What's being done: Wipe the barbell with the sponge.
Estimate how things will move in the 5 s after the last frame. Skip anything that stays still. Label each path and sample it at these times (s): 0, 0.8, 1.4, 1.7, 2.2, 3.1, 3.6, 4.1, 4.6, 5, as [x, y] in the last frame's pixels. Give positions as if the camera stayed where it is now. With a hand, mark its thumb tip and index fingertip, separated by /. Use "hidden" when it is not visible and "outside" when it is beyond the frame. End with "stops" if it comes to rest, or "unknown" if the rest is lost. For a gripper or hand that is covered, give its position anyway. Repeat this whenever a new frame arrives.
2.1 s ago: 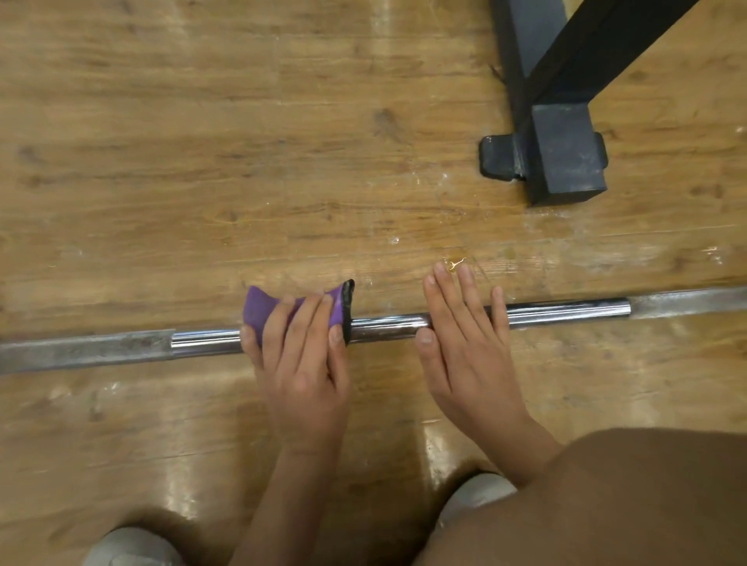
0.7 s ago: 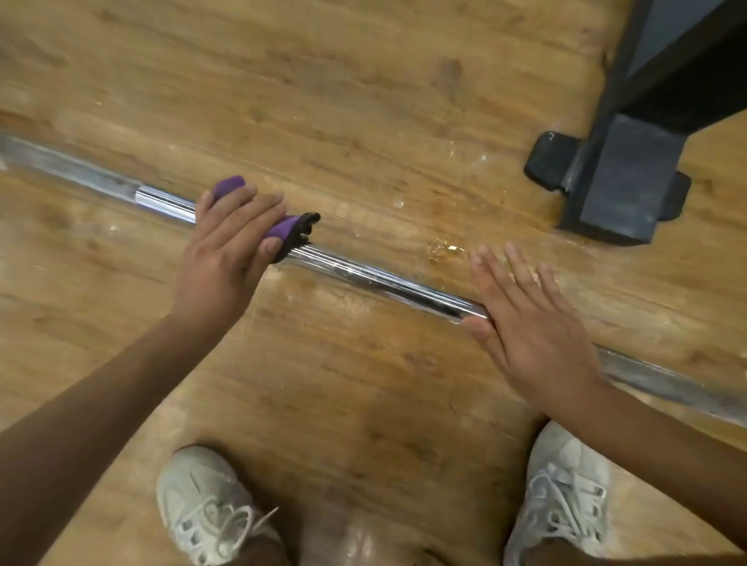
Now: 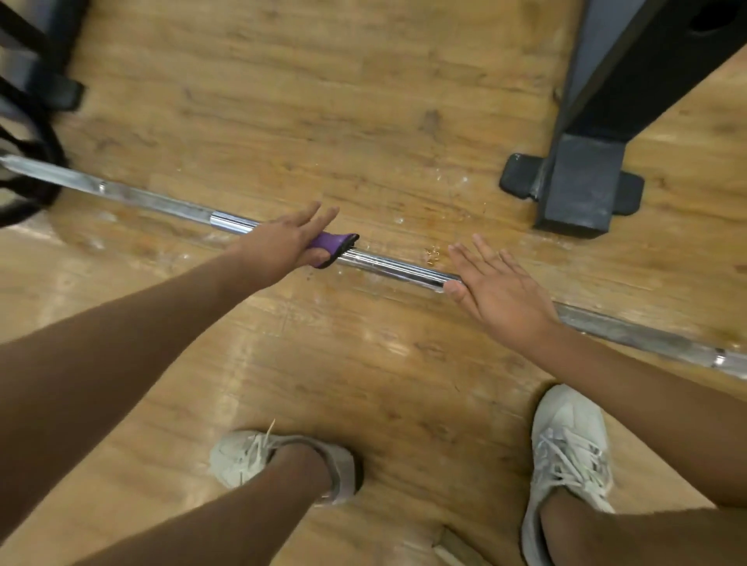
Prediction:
purple sponge with black scouring side: [323, 245] [316, 236] [301, 231] [336, 236] [336, 222] [341, 268] [362, 283] [376, 302] [367, 317] [365, 311]
steel barbell with black weight plates: [379, 265] [383, 265] [384, 262] [384, 257] [386, 252] [375, 292] [363, 295] [357, 310] [357, 327] [356, 328]
left hand: [325, 252]/[331, 210] [327, 248]/[331, 232] [316, 245]/[312, 225] [345, 256]/[347, 231] [346, 223]/[354, 224] [356, 279]/[354, 259] [374, 300]/[374, 277] [390, 322]/[386, 296] [380, 334]/[378, 309] [383, 324]/[374, 300]
right hand: [447, 283]/[452, 246] [452, 283]/[452, 247] [453, 278]/[454, 245] [454, 273]/[454, 241] [454, 268]/[458, 236] [510, 342]/[511, 296] [569, 353]/[591, 312] [562, 372]/[593, 326] [563, 400]/[586, 338] [562, 401]/[585, 339]

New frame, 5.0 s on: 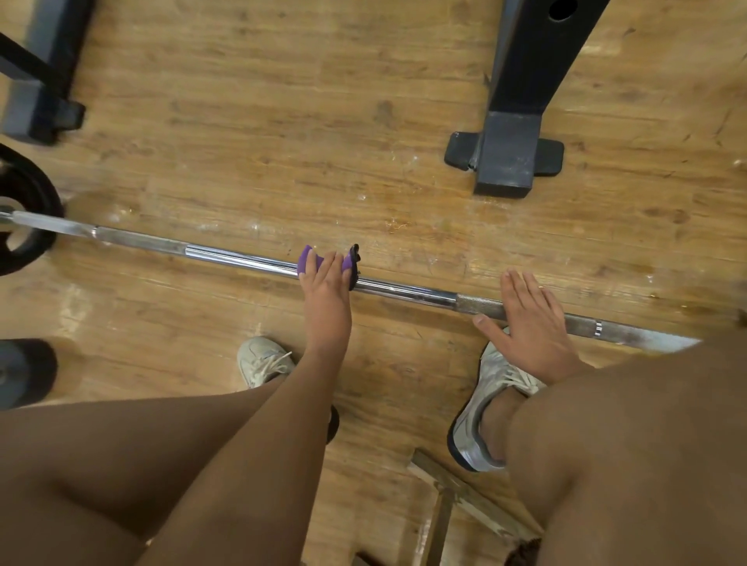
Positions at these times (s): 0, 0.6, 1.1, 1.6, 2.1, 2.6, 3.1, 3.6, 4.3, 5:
purple sponge with black scouring side: [328, 264] [341, 241] [345, 217] [352, 203] [368, 192] [331, 182] [333, 179] [362, 184] [371, 185] [362, 209]
steel barbell with black weight plates: [320, 275] [327, 250] [330, 226] [334, 210] [334, 197] [336, 194] [336, 189] [334, 189] [333, 191] [326, 215]
left hand: [342, 272]/[336, 256] [351, 247]/[345, 236] [356, 227]/[352, 209] [365, 212]/[362, 192] [378, 199]/[375, 183] [342, 191]/[340, 172] [348, 195]/[349, 172] [366, 192]/[368, 174] [384, 196]/[383, 177] [379, 216]/[372, 199]
right hand: [479, 313]/[505, 272] [486, 269]/[508, 241] [494, 232]/[513, 215] [496, 216]/[516, 193] [498, 200]/[519, 177] [500, 193]/[519, 173] [501, 188]/[519, 170] [501, 189]/[517, 170] [501, 192]/[518, 171] [497, 224]/[513, 198]

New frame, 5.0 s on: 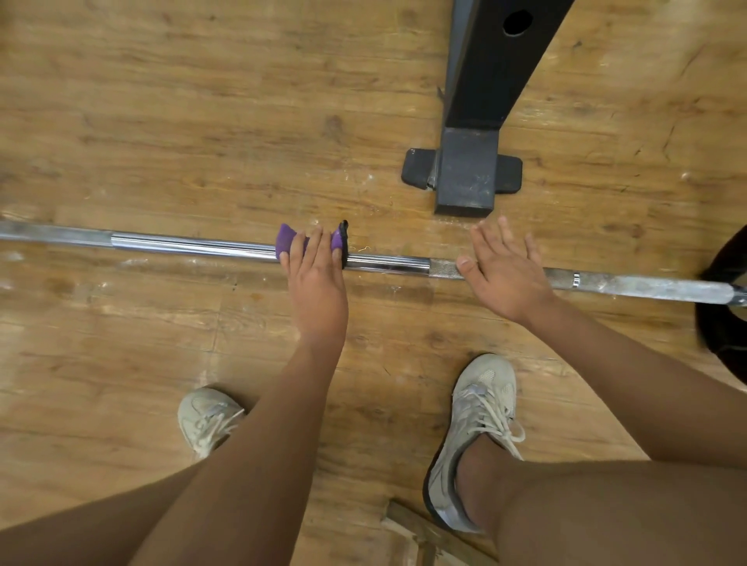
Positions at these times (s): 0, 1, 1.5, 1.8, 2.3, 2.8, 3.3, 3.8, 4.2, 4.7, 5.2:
purple sponge with black scouring side: [312, 243] [323, 283] [342, 269] [342, 259] [344, 258] [387, 283] [384, 305] [381, 314] [387, 319] [399, 308] [390, 304]
steel barbell with black weight plates: [270, 253] [270, 294] [270, 275] [271, 265] [274, 262] [262, 283] [259, 307] [257, 316] [254, 322] [259, 311] [260, 301]
left hand: [331, 251]/[323, 231] [342, 294]/[338, 276] [363, 283]/[355, 244] [369, 280]/[360, 246] [365, 282]/[362, 252] [407, 307]/[404, 281] [403, 331]/[403, 296] [398, 338]/[396, 305] [406, 342]/[403, 309] [414, 339]/[410, 299] [336, 328]/[340, 294]
right hand: [462, 255]/[477, 224] [460, 297]/[475, 261] [460, 275]/[473, 244] [461, 264]/[473, 233] [463, 261]/[474, 230] [459, 287]/[471, 252] [459, 311]/[472, 274] [460, 320]/[471, 284] [459, 328]/[471, 292] [463, 314]/[476, 278] [387, 329]/[376, 280]

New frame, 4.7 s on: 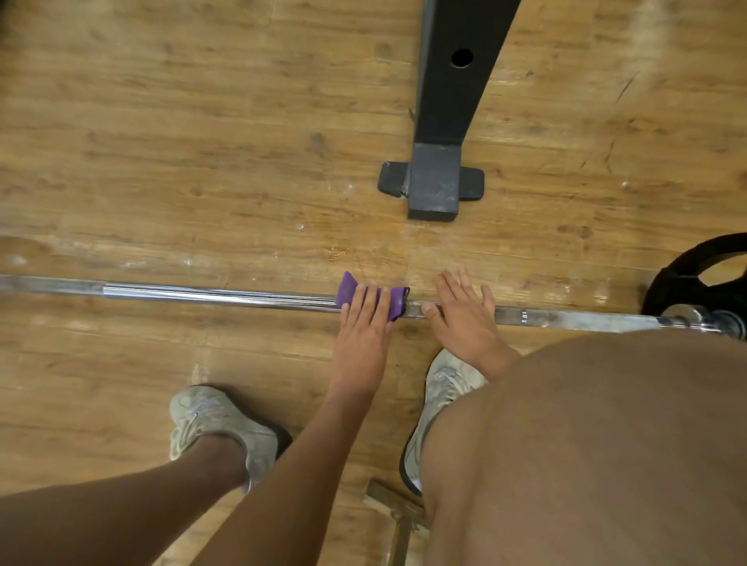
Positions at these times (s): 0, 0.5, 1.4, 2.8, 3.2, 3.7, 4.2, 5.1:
purple sponge with black scouring side: [372, 296] [363, 291] [401, 283] [426, 282] [425, 280] [411, 260] [414, 245] [397, 225]
steel barbell with black weight plates: [247, 299] [249, 289] [246, 283] [248, 284] [249, 281] [248, 264] [253, 246] [258, 225]
left hand: [386, 323]/[381, 288] [316, 315]/[321, 286] [333, 295]/[332, 272] [353, 293]/[346, 270] [354, 289]/[347, 266] [355, 275]/[348, 252] [356, 256]/[347, 233] [357, 230]/[352, 209]
right hand: [427, 299]/[439, 270] [360, 313]/[350, 271] [393, 296]/[389, 276] [425, 286]/[416, 272] [422, 292]/[414, 273] [409, 276]/[405, 252] [411, 261]/[402, 236] [385, 233]/[381, 208]

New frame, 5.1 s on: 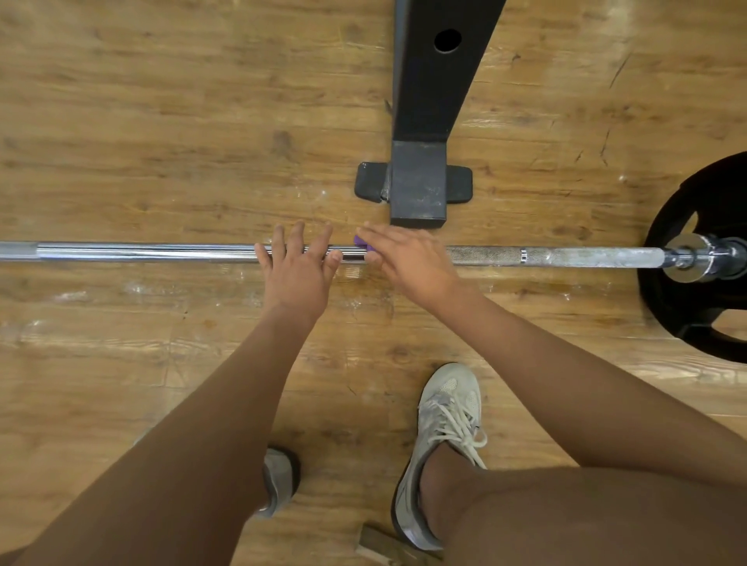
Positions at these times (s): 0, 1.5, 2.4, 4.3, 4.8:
purple sponge with black scouring side: [379, 243] [395, 245] [434, 245] [438, 332] [465, 338]
steel barbell with black weight plates: [211, 252] [208, 244] [208, 249] [203, 346] [215, 353]
right hand: [366, 253]/[359, 223] [385, 250]/[378, 224] [416, 247]/[418, 226] [420, 334]/[420, 314] unknown

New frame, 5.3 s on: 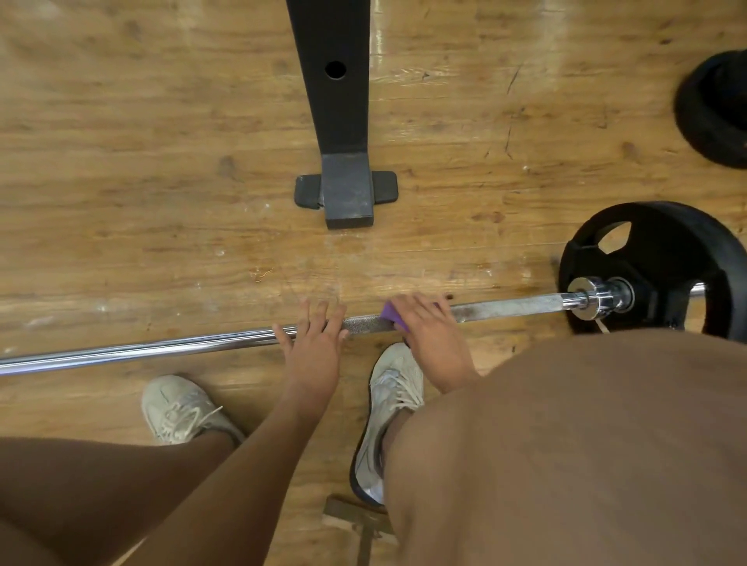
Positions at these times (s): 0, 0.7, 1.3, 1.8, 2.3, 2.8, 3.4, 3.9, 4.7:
purple sponge with black scouring side: [409, 312] [416, 307] [429, 301] [428, 278] [428, 257] [431, 243] [418, 238] [429, 234] [443, 216]
steel barbell with black weight plates: [175, 347] [177, 336] [175, 334] [180, 312] [185, 286] [182, 271] [180, 261] [185, 257] [185, 245]
left hand: [341, 327]/[339, 300] [363, 329]/[355, 298] [365, 318]/[359, 290] [362, 297]/[358, 268] [361, 274]/[354, 242] [360, 254]/[352, 229] [360, 244]/[352, 220] [366, 259]/[352, 225] [366, 248]/[352, 211]
right hand: [397, 320]/[396, 293] [406, 319]/[397, 291] [427, 321]/[421, 283] [416, 290]/[415, 260] [417, 271]/[416, 241] [423, 258]/[419, 227] [407, 255]/[402, 224] [423, 248]/[420, 216] [432, 227]/[430, 205]

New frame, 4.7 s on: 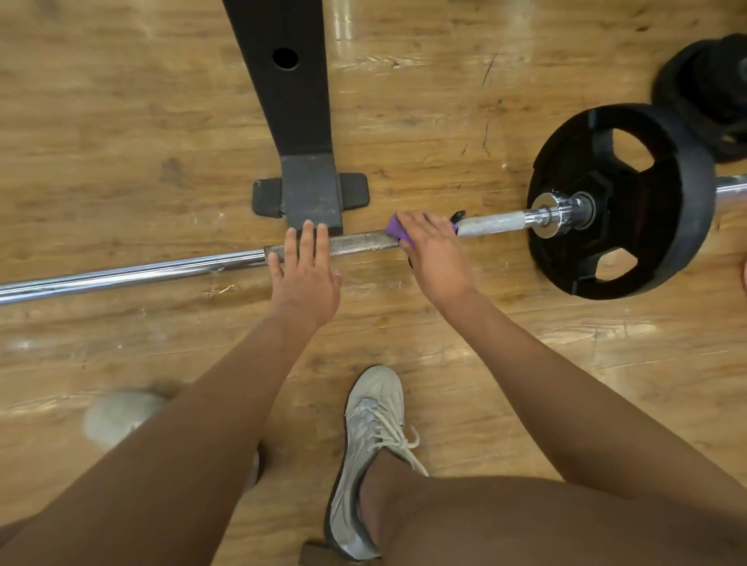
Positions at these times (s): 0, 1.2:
purple sponge with black scouring side: [419, 228] [387, 220]
steel barbell with black weight plates: [107, 278] [89, 266]
left hand: [333, 267]/[315, 224] [289, 252]/[310, 212]
right hand: [407, 241]/[404, 215] [368, 231]/[368, 205]

